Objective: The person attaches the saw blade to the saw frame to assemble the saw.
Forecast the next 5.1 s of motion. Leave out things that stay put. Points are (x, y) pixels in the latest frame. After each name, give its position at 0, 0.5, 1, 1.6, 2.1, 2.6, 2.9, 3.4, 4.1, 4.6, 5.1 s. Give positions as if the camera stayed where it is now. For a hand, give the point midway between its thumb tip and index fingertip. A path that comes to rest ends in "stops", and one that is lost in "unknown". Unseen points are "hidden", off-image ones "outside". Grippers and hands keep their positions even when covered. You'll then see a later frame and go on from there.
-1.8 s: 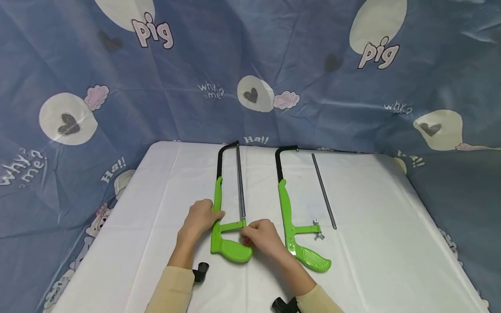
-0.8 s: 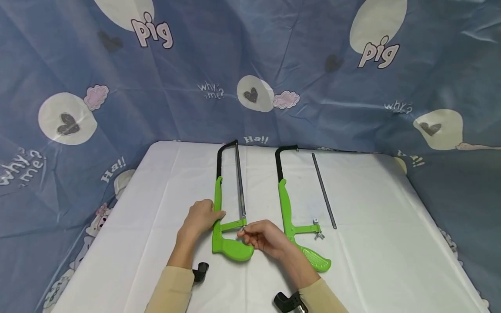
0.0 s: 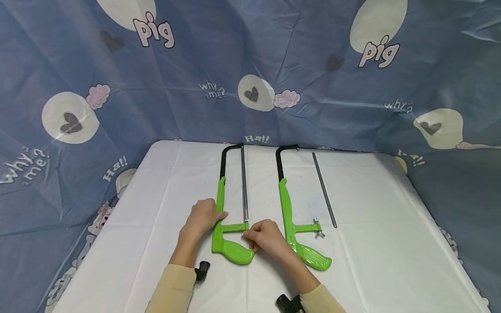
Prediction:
left hand: (216, 215) (217, 216) (217, 217) (218, 217) (218, 216) (216, 210) (217, 206) (228, 203) (251, 205) (268, 210) (282, 210)
right hand: (240, 238) (241, 237) (243, 236) (244, 237) (245, 233) (249, 230) (253, 225) (259, 222) (275, 215) (292, 211) (304, 208)

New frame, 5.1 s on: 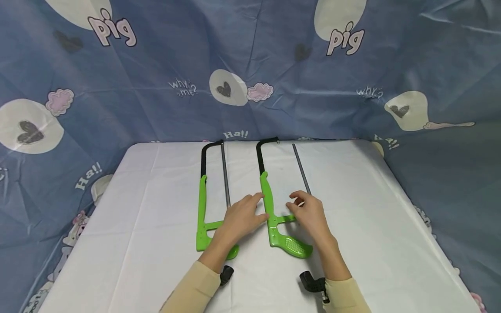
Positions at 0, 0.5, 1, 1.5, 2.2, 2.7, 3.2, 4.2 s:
left hand: (261, 204) (264, 205) (267, 208) (269, 211) (272, 213) (269, 213) (273, 222) (268, 222)
right hand: (283, 201) (296, 198) (306, 199) (308, 201) (308, 204) stops

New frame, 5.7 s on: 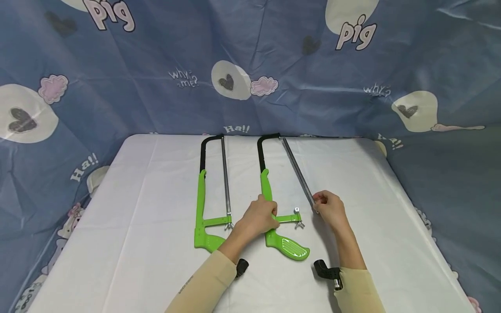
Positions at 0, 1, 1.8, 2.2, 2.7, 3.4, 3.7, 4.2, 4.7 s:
gray saw blade: (300, 174) (295, 172) (296, 172) (296, 172) (295, 172) (292, 172) stops
right hand: (310, 202) (305, 197) (305, 196) (305, 196) (302, 196) (298, 197) (295, 197) (292, 198) (291, 199)

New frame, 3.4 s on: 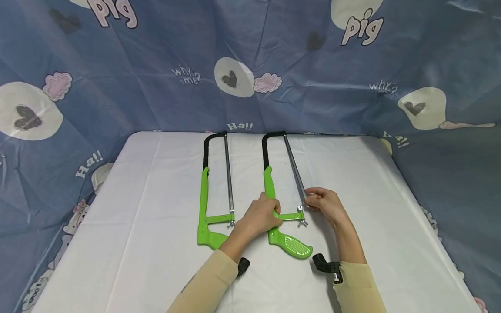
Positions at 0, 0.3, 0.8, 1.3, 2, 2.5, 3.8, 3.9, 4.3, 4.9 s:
right hand: (301, 195) (299, 195) (295, 197) (294, 197) (294, 199) (296, 201) (297, 227) (297, 227) stops

